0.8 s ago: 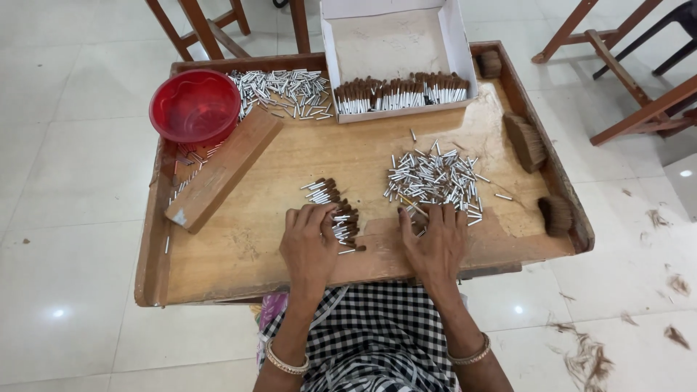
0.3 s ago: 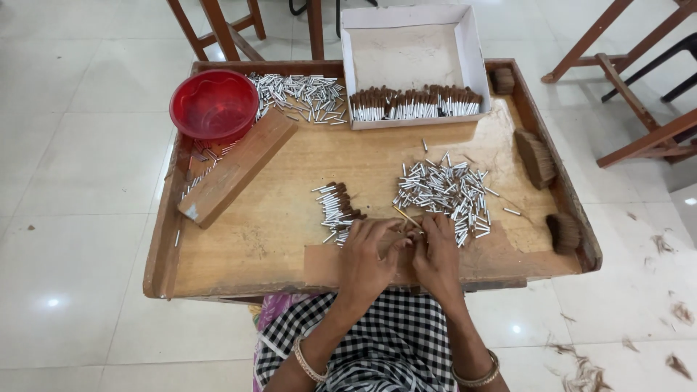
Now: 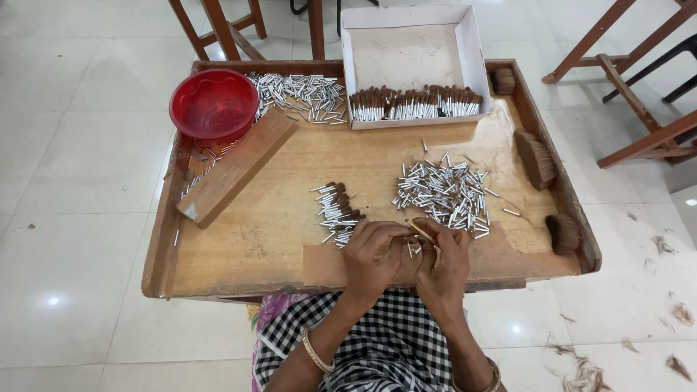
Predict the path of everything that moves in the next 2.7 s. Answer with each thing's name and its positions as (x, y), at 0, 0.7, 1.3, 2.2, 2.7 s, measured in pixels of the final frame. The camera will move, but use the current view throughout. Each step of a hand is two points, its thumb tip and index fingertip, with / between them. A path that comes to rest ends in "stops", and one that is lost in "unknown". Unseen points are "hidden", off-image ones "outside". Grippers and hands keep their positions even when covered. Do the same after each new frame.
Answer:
thin wooden stick: (423, 232) (413, 241) (460, 250) (414, 257) (424, 253)
silver ferrule with brown bristles: hidden (394, 234) (412, 248) hidden hidden
left hand: (399, 235)/(402, 229) (403, 236)/(402, 235) (407, 246)/(413, 237) (356, 235)/(365, 217) (395, 244)/(396, 241)
right hand: (426, 243)/(423, 223) (428, 249)/(422, 241) (421, 238)/(418, 234) (421, 268)/(423, 261) (422, 256)/(421, 239)

